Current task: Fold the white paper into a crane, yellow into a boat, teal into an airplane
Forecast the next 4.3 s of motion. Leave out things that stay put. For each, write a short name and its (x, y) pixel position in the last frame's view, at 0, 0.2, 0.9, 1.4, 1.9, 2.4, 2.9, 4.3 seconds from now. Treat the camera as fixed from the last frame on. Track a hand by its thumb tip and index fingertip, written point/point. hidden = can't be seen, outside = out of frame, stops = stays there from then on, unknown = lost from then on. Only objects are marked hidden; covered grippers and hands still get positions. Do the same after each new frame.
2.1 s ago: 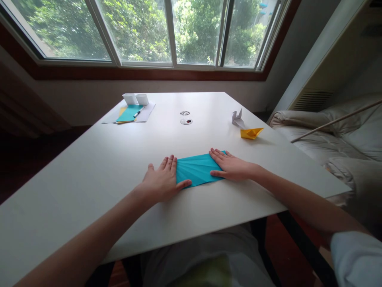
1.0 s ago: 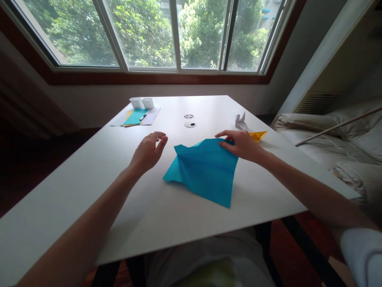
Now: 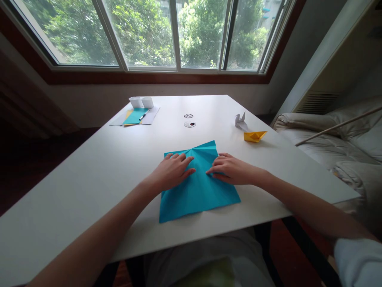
teal paper sheet: (199, 183) (199, 184) (200, 185) (200, 185) (199, 186) (199, 185) (199, 185) (199, 156)
right hand: (214, 175)/(207, 174) (213, 172)/(210, 166) (217, 168)/(207, 156) (219, 169)/(211, 168) (202, 155)/(201, 149) (196, 155)/(194, 146) (213, 163)/(207, 154) (225, 158)/(210, 157)

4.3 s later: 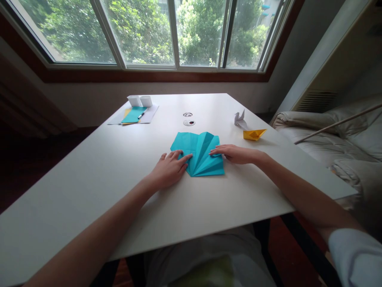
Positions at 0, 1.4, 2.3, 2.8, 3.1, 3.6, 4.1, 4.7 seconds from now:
teal paper sheet: (198, 154) (196, 153) (196, 153) (197, 151) (200, 151) (204, 159) (203, 182) (196, 180)
left hand: (187, 164)/(193, 155) (198, 172)/(194, 157) (202, 174)/(194, 157) (196, 175)/(195, 159) (191, 164)/(191, 164) (188, 163)/(188, 161) (188, 167)/(194, 160) (190, 164)/(193, 159)
right hand: (224, 156)/(209, 155) (205, 165)/(199, 162) (217, 152)/(215, 142) (217, 156)/(205, 157) (218, 161)/(206, 162) (208, 173)/(198, 175) (209, 164)/(201, 161) (209, 169)/(203, 161)

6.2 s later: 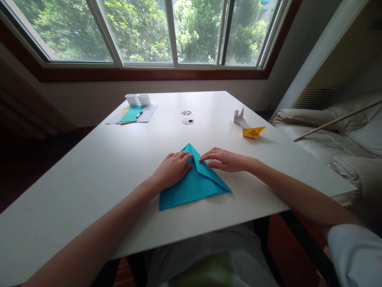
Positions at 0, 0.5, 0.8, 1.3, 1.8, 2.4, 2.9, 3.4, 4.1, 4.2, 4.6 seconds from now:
teal paper sheet: (192, 180) (193, 180) (193, 180) (193, 181) (192, 179) (193, 181) (205, 173) (202, 159) (194, 152) stops
left hand: (192, 165)/(194, 157) (193, 166)/(197, 159) (192, 166)/(196, 158) (193, 166)/(196, 158) (192, 166)/(196, 158) (192, 166)/(196, 159) (189, 161)/(185, 164) (195, 173)/(199, 169) (196, 170)/(200, 163) (196, 170)/(200, 163) (195, 180)/(202, 170)
right hand: (208, 167)/(199, 163) (208, 168)/(200, 161) (199, 155)/(195, 145) (190, 145)/(189, 135) (203, 172)/(195, 147) (225, 191)/(209, 167) (206, 168)/(205, 164) (213, 156)/(206, 151) (212, 161)/(208, 158) (211, 161)/(205, 160) (209, 165)/(204, 163)

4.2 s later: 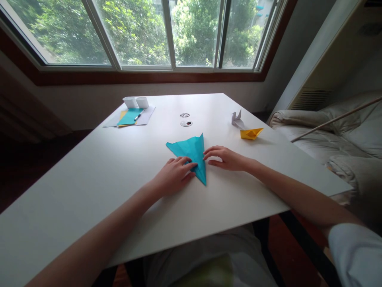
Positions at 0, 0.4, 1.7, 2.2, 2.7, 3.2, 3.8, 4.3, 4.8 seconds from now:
teal paper sheet: (192, 155) (195, 155) (197, 155) (202, 156) (212, 168) (212, 165) (207, 157) stops
left hand: (195, 173)/(198, 166) (193, 183)/(201, 173) (194, 189)/(204, 182) (188, 169)/(191, 164) (189, 170)/(194, 166) (190, 172)/(192, 169) (194, 172)/(190, 159) (197, 180)/(189, 163) (190, 181)/(177, 164)
right hand: (209, 163)/(204, 162) (207, 167)/(203, 166) (209, 135)/(207, 129) (209, 163)/(205, 163) (203, 156)/(202, 153) (201, 157)/(199, 150) (204, 166)/(200, 162) (193, 174)/(190, 158) (216, 167)/(213, 151)

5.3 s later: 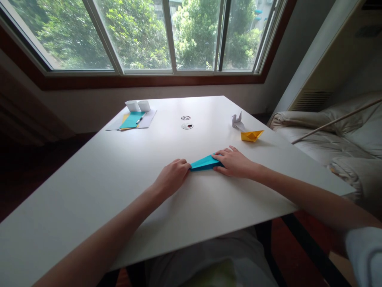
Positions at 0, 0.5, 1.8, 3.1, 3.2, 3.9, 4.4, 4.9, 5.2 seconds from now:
left hand: (188, 169)/(191, 171) (184, 166)/(188, 168) (198, 179)/(195, 169) (185, 167)/(186, 161) (185, 164)/(185, 163) (194, 175)/(190, 179) (194, 173)/(189, 178) (192, 175)/(193, 173) (192, 176)/(194, 174)
right hand: (214, 168)/(212, 158) (208, 157)/(207, 152) (200, 175)/(194, 159) (216, 170)/(209, 155) (218, 170)/(210, 155) (221, 148)/(218, 141) (204, 177)/(196, 171) (206, 174)/(197, 171) (207, 174)/(198, 172)

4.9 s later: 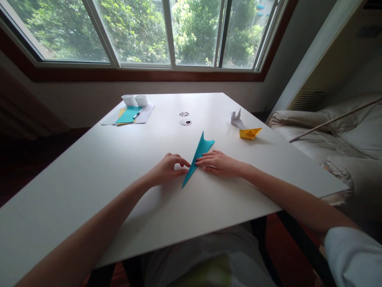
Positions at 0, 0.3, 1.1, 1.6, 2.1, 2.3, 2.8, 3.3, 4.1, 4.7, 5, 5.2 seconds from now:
teal paper sheet: (199, 155) (199, 155) (200, 154) (200, 156) (203, 159) (206, 157) (204, 158) (199, 163) (208, 161) (205, 152) (202, 151) (202, 146)
left hand: (189, 170)/(190, 168) (189, 172)/(191, 169) (188, 172)/(193, 168) (190, 173)/(194, 168) (185, 171)/(188, 168) (179, 165)/(187, 160) (179, 165)/(184, 166) (182, 166)/(184, 170) (179, 166)/(180, 166) (175, 160)/(177, 164) (182, 161)/(180, 165) (176, 151)/(178, 147)
right hand: (204, 169)/(195, 166) (204, 170)/(195, 167) (203, 176)/(194, 159) (206, 157)/(200, 146) (215, 158)/(210, 150) (218, 158)/(210, 144) (214, 157)/(211, 154) (206, 161)/(207, 161) (222, 158)/(221, 156) (221, 150)/(220, 147) (209, 151)/(207, 152) (211, 145)/(208, 145)

